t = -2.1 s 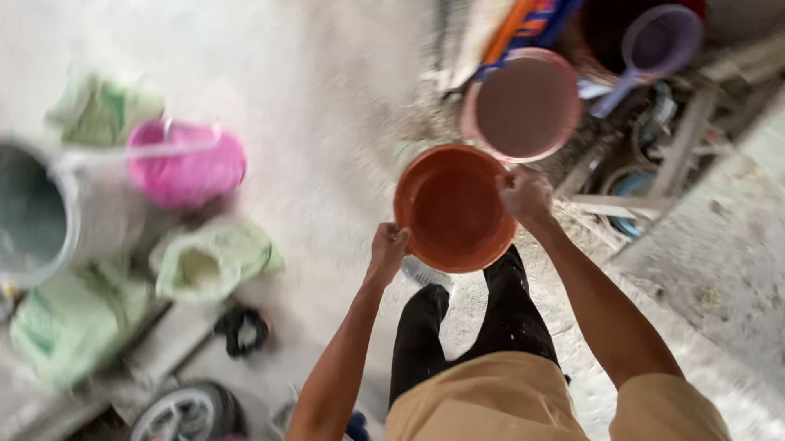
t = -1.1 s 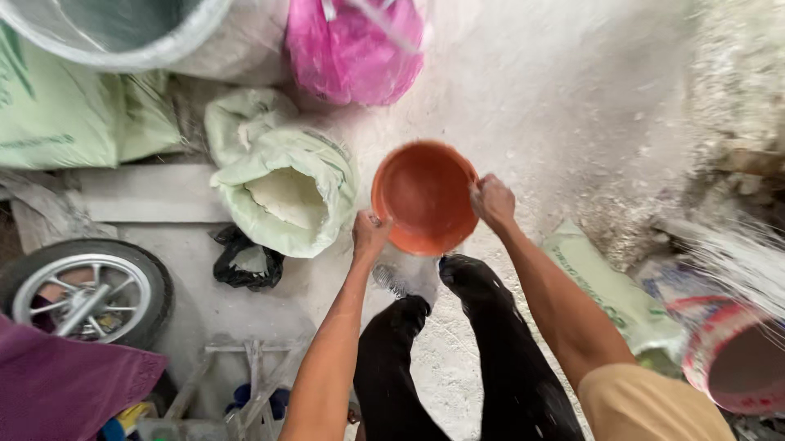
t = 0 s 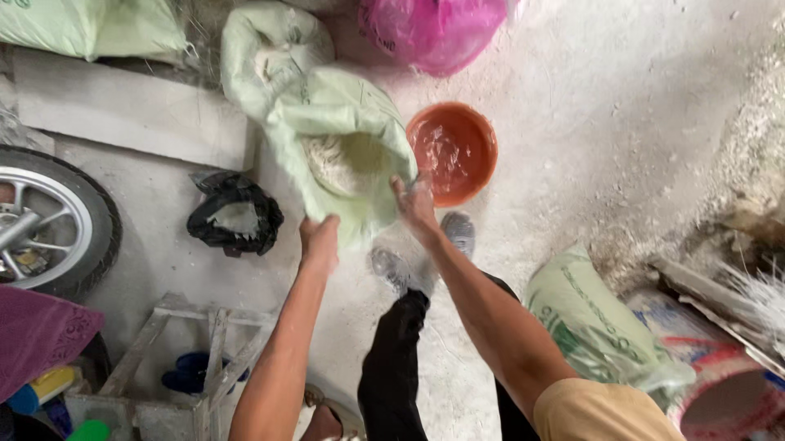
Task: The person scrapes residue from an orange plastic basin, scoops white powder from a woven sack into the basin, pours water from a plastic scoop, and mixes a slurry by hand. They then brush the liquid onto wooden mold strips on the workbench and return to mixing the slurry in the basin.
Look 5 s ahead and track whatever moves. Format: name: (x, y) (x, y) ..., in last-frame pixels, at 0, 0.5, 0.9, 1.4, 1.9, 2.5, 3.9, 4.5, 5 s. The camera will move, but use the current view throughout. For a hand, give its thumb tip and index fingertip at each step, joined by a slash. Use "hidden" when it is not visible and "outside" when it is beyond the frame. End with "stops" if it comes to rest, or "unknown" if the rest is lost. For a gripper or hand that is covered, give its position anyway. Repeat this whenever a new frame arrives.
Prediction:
open green woven sack of powder: (341, 153) (325, 156) (319, 134) (329, 130) (342, 119) (339, 112) (326, 125) (334, 126) (341, 130)
left hand: (330, 206)/(323, 195) (321, 209)/(313, 195) (301, 173)/(300, 152) (259, 158)/(267, 140) (261, 117)/(293, 111) (288, 114)/(221, 99) (325, 135)/(309, 125) (314, 152)/(262, 149) (321, 165)/(310, 155)
right hand: (382, 176)/(400, 159) (385, 162)/(361, 163) (375, 144)/(366, 140) (392, 121)/(413, 89) (343, 13)/(352, 34) (331, 120)/(332, 112) (429, 94)/(397, 97) (461, 117)/(452, 127) (326, 136)/(325, 125)

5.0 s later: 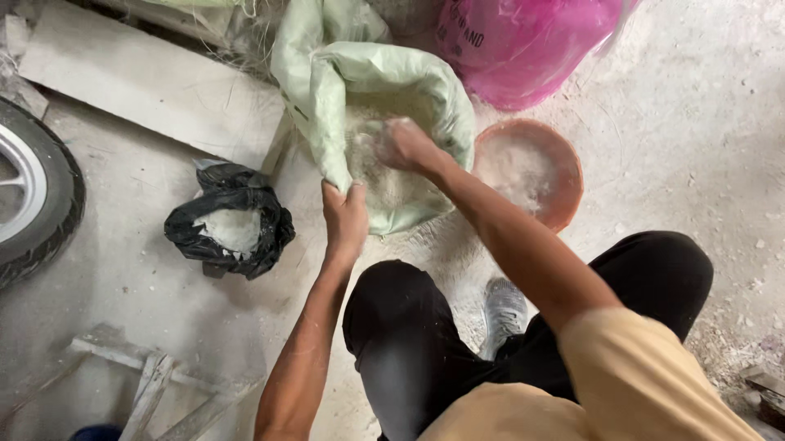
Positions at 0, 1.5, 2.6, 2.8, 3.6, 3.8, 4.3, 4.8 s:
left hand: (355, 178)/(343, 168) (361, 180)/(356, 175) (371, 172)/(367, 167) (373, 175)/(368, 169) (365, 179)/(364, 178) stops
right hand: (368, 146)/(368, 139) (540, 152)/(523, 159) (401, 181)/(394, 190) (435, 162)/(421, 165) (521, 173)/(524, 181) (490, 139)/(494, 124) (400, 204)/(392, 192) (501, 145)/(476, 142)

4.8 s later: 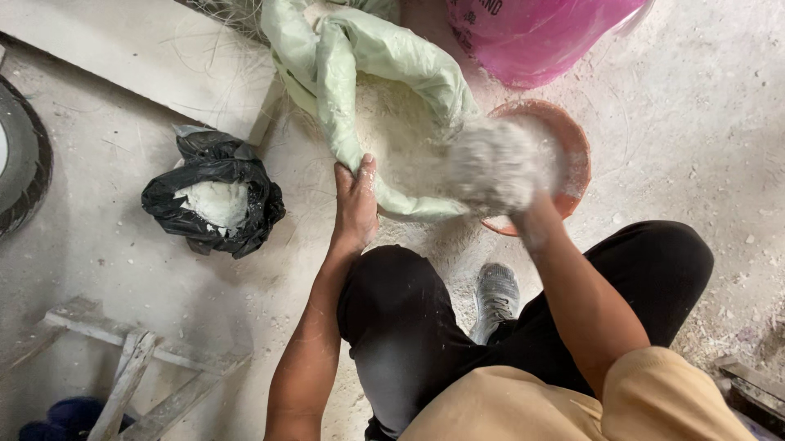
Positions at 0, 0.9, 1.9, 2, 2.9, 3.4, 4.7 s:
right hand: (506, 126)/(480, 122) (414, 134)/(400, 121) (443, 133)/(429, 142) (503, 122)/(484, 127) (473, 123)/(481, 105) (386, 177)/(376, 170) (527, 145)/(529, 139)

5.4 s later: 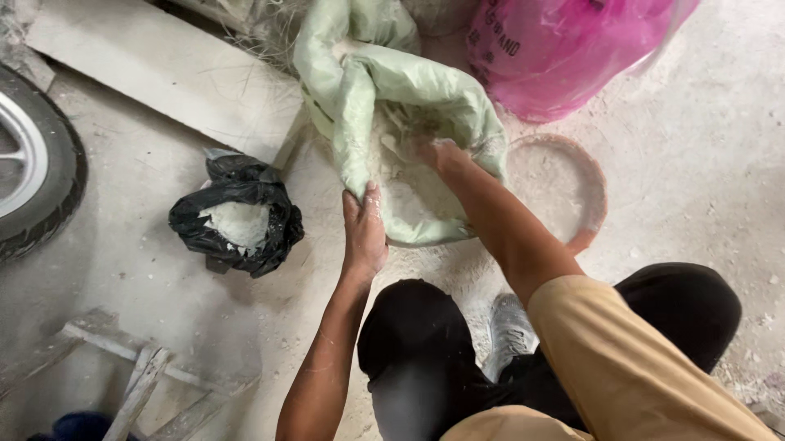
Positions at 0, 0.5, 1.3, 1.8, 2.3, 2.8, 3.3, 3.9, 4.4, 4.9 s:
open green woven sack of powder: (417, 147) (419, 145) (417, 151) (412, 148) (421, 150) (415, 147) (416, 150) (409, 139) (405, 138) (397, 147)
left hand: (372, 183)/(371, 175) (386, 178)/(380, 164) (380, 183)/(380, 174) (379, 181)/(379, 171) (377, 181)/(378, 171) (380, 182)/(381, 175) (371, 183)/(375, 173) (354, 160)/(357, 150) (353, 179)/(350, 168) (354, 189)/(350, 175)
right hand: (396, 137)/(398, 141) (410, 206)/(404, 211) (537, 187)/(528, 180) (457, 157)/(448, 148) (394, 199)/(387, 184) (472, 168)/(446, 162) (546, 166)/(528, 157) (483, 133)/(476, 139) (410, 137)/(428, 140) (379, 179)/(388, 164)

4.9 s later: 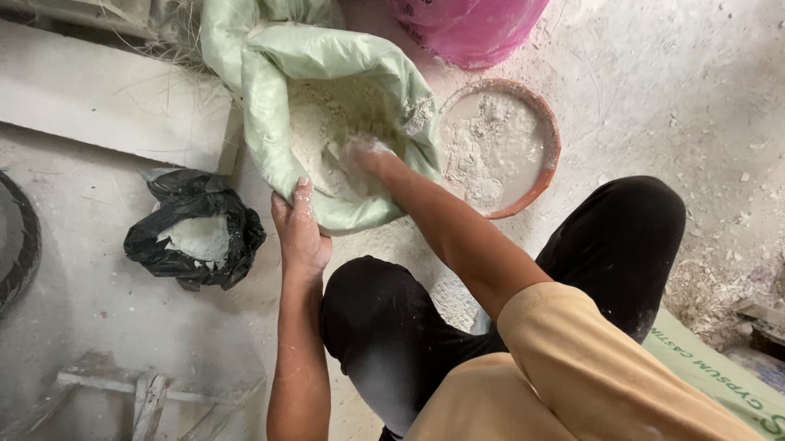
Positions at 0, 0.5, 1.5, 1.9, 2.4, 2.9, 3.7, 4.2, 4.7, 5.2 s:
black plastic bag of powder: (194, 234) (194, 234) (194, 234) (194, 234) (195, 230) (243, 235) (300, 240) stops
left hand: (305, 180)/(300, 167) (313, 182)/(305, 178) (477, 166)/(457, 136) (260, 214)/(264, 223) (202, 236)/(220, 225) (262, 248)/(245, 262) (355, 284)/(360, 280) (324, 258)/(329, 257) (380, 247)/(395, 242) (442, 175)/(415, 169)
right hand: (337, 164)/(343, 146) (357, 166)/(354, 165) (519, 132)/(513, 137) (460, 206)/(478, 208) (396, 235)/(401, 232) (320, 246)/(319, 235) (305, 251)/(312, 258) (390, 217)/(393, 227) (487, 142)/(496, 147) (517, 126)/(531, 109)

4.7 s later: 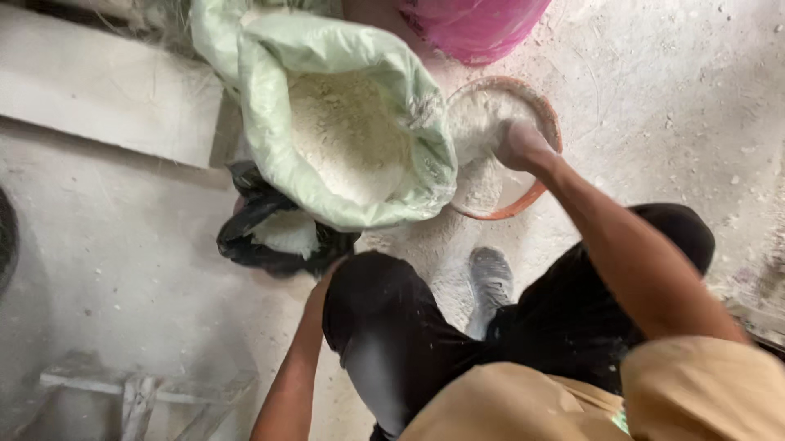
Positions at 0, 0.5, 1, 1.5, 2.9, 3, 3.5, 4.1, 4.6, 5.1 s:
orange plastic basin: (498, 147) (496, 143) (498, 180) (753, 427) outside outside outside stops
left hand: (377, 246)/(392, 240) (441, 173)/(413, 166) (415, 212)/(411, 220) (497, 338)/(479, 327) outside outside outside outside outside outside
right hand: (485, 139)/(494, 145) (517, 124)/(531, 108) (526, 172)/(530, 173) (695, 367)/(693, 369) outside outside outside outside outside outside

